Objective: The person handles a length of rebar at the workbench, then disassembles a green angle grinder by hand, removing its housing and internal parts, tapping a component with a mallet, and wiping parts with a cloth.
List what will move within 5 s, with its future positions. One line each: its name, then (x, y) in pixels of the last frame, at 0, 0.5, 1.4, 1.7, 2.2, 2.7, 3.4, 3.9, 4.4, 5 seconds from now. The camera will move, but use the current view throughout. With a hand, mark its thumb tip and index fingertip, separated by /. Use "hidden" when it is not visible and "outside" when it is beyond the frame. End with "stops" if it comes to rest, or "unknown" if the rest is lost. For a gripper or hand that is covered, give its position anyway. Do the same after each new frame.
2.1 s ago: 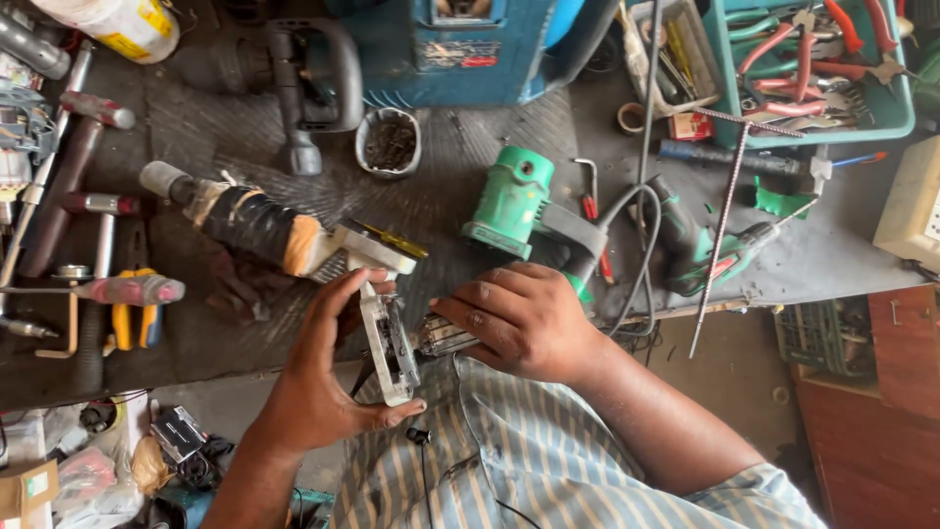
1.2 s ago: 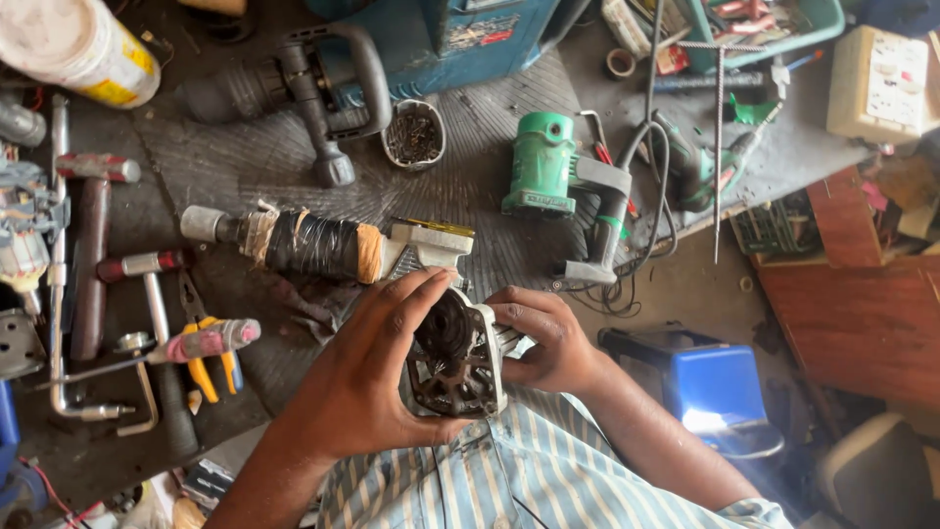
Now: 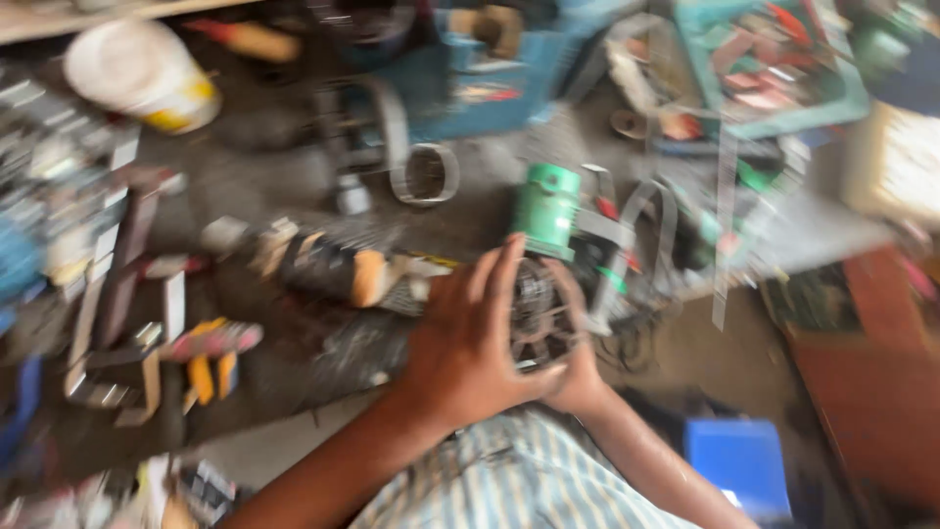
ribbed metal gearbox cover: (538, 313) (539, 266) (523, 271) (517, 285) (508, 270) (508, 237) (509, 202) (490, 196) (510, 179) (486, 225)
red-faced mallet with steel shaft and black grip: (175, 306) (175, 306) (122, 288) (77, 256) (65, 326) (400, 317) (369, 355) (458, 245) (277, 243) (182, 327)
long screwdriver with pink handle: (213, 341) (213, 341) (225, 284) (238, 281) (226, 287) stops
left hand: (557, 365)/(512, 242) (444, 315)/(404, 270) (111, 344)/(113, 327) (104, 341)/(56, 329) (80, 307)/(77, 303) (401, 357)/(394, 310) (426, 339)/(426, 288) (449, 305)/(450, 258) (312, 312)/(276, 272) (242, 335)/(196, 298)
right hand: (504, 365)/(553, 267) (501, 308)/(566, 240) (496, 313)/(546, 235) (489, 327)/(545, 246) (476, 314)/(543, 236) (467, 283)/(546, 207) (468, 240)/(548, 177) (463, 234)/(537, 165) (479, 214)/(539, 153) (460, 265)/(520, 191)

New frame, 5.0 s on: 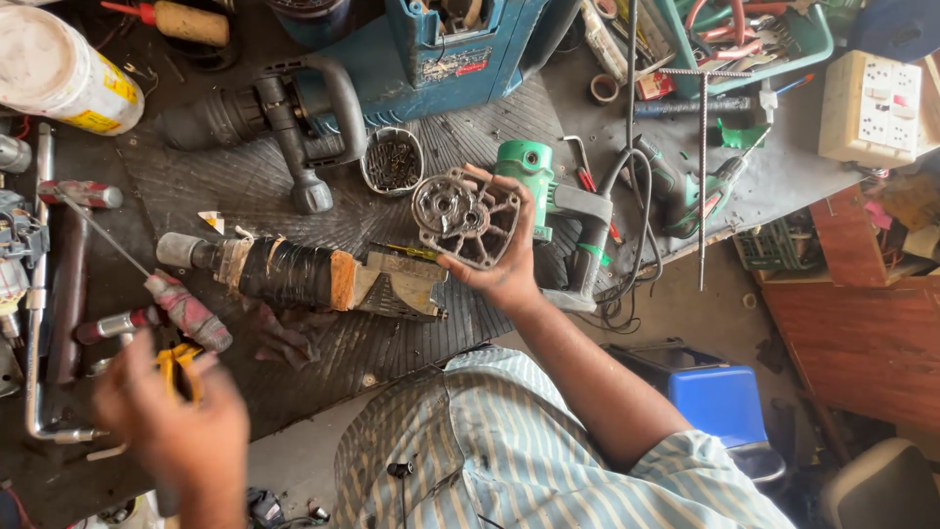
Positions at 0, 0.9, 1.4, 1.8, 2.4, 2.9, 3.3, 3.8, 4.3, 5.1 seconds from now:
green motor housing with grey handle: (529, 185) (529, 185) (529, 185) (529, 185) (529, 185) (529, 185) (529, 185) (529, 185) (529, 185) (580, 187)
ribbed metal gearbox cover: (466, 217) (384, 216) (364, 233) (364, 238) (360, 239) (421, 247) (451, 253) (457, 255) (420, 212) (465, 184)
motor armature with fan: hidden (457, 250) (454, 270) (456, 258) (464, 252) (472, 262) stops
left hand: (213, 362)/(153, 332) (436, 235)/(327, 136) (411, 245)/(333, 155) (420, 242)/(325, 134) (460, 217)/(411, 140) (569, 238)/(470, 153) (619, 252)/(511, 164) (611, 265)/(509, 180) (520, 233)/(421, 149) (532, 193)/(544, 109)
right hand: (442, 263)/(498, 177) (445, 278)/(484, 208) (464, 284)/(468, 238) (464, 281)/(477, 246) (480, 298)/(486, 235) (568, 288)/(560, 234) (594, 292)/(592, 242) (597, 304)/(599, 252) (597, 302)/(583, 263) (605, 311)/(603, 252)

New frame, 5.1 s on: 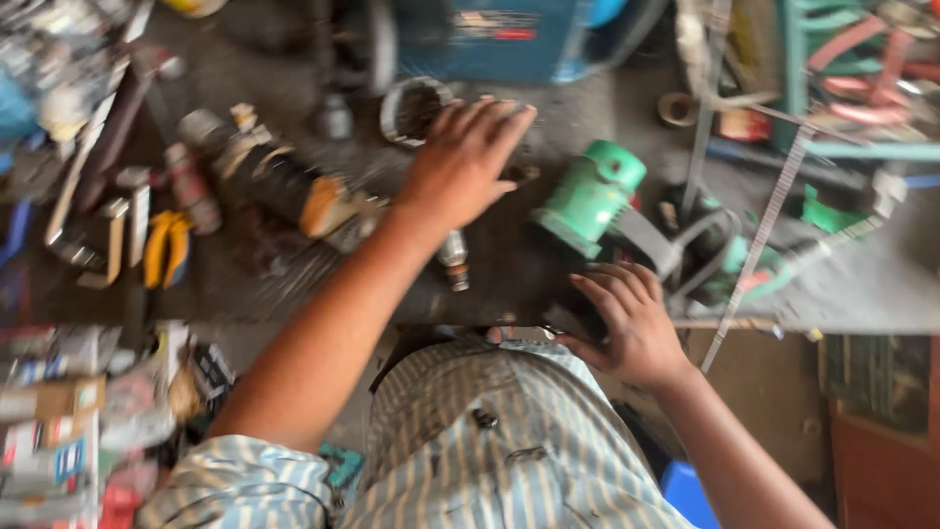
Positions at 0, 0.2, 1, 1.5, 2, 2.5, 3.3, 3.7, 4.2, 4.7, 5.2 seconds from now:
motor armature with fan: (452, 253) (452, 253) (461, 252) (289, 396) (253, 429) (337, 401) (293, 419) (319, 403) (401, 375) (493, 347) (448, 314)
dirty grey-pink cloth: (276, 242) (276, 242) (132, 252) (292, 338) (273, 378) (209, 297) (241, 327) (297, 338) (367, 321) (478, 305) (418, 279)
left hand: (520, 181)/(545, 85) (404, 218)/(396, 195) (24, 270)/(42, 261) (198, 375)/(193, 365) (215, 390)/(200, 381) (192, 268)/(196, 270) (146, 321)/(174, 298) (234, 344)/(247, 312) (319, 321)/(327, 289) (442, 327)/(451, 296) (402, 289)/(397, 293)
right hand: (560, 340)/(578, 274) (522, 319)/(538, 298) (427, 271)/(456, 246) (262, 433)/(276, 412) (228, 459)/(227, 470) (304, 434)/(330, 391) (260, 465)/(275, 430) (301, 446)/(304, 432) (398, 415)/(390, 412) (478, 379)/(478, 350) (445, 345)/(462, 302)

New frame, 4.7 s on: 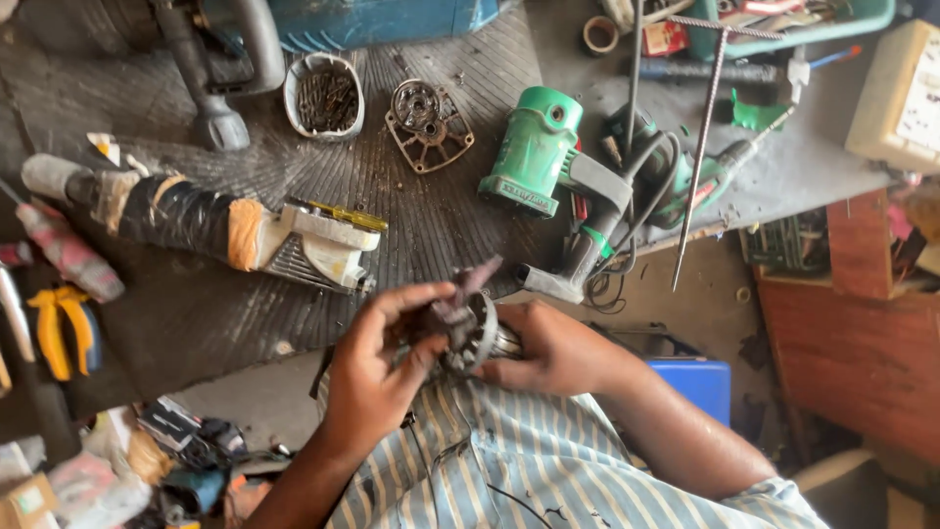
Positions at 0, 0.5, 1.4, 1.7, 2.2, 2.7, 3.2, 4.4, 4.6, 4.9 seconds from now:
motor armature with fan: (489, 338) (428, 314) (421, 223) (421, 223) (421, 223) (427, 231) (421, 288) (411, 294) (411, 295) (403, 293)
dirty grey-pink cloth: (460, 298) (373, 284) (236, 310) (230, 319) (245, 340) (256, 340) (261, 383) (291, 366) (292, 363) (302, 388)
left hand: (439, 343)/(436, 305) (375, 305)/(370, 311) (225, 338)/(217, 323) (207, 353)/(210, 334) (201, 347)/(225, 330) (212, 333)/(229, 318) (295, 389)/(278, 348) (331, 368)/(315, 334) (331, 366)/(315, 333) (329, 364)/(328, 352)
right hand: (486, 376)/(474, 346) (436, 348)/(440, 297) (350, 252)/(379, 244) (350, 237)/(377, 238) (357, 248)/(374, 247) (402, 256)/(442, 231) (423, 305)/(398, 276) (407, 312)/(379, 289) (407, 310)/(378, 290) (400, 312)/(378, 301)

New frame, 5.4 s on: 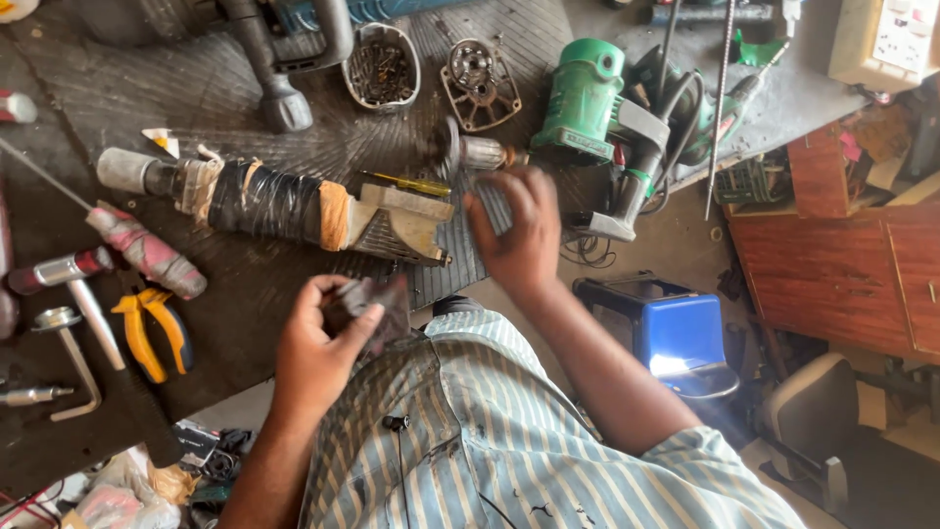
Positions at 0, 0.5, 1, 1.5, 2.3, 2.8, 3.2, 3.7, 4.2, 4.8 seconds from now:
dirty grey-pink cloth: (373, 309) (354, 295) (363, 307) (384, 322) (349, 262) (355, 261) (353, 261) (356, 268) (359, 256) (357, 260)
tape-wrapped metal gearbox barrel: (298, 209) (297, 215) (296, 220) (269, 245) (281, 224) (289, 222) stops
left hand: (371, 312)/(356, 291) (351, 309)/(329, 272) (375, 320)/(347, 272) (371, 319)/(360, 281) (374, 243)/(366, 221) (380, 245)/(370, 227) (380, 246)/(371, 229) (382, 246)/(367, 248) (381, 234)/(367, 235) (385, 241)/(372, 239)
right hand: (466, 196)/(485, 170) (421, 233)/(447, 223) (432, 242)/(437, 245) (409, 310)/(430, 215) (412, 295)/(436, 198) stops

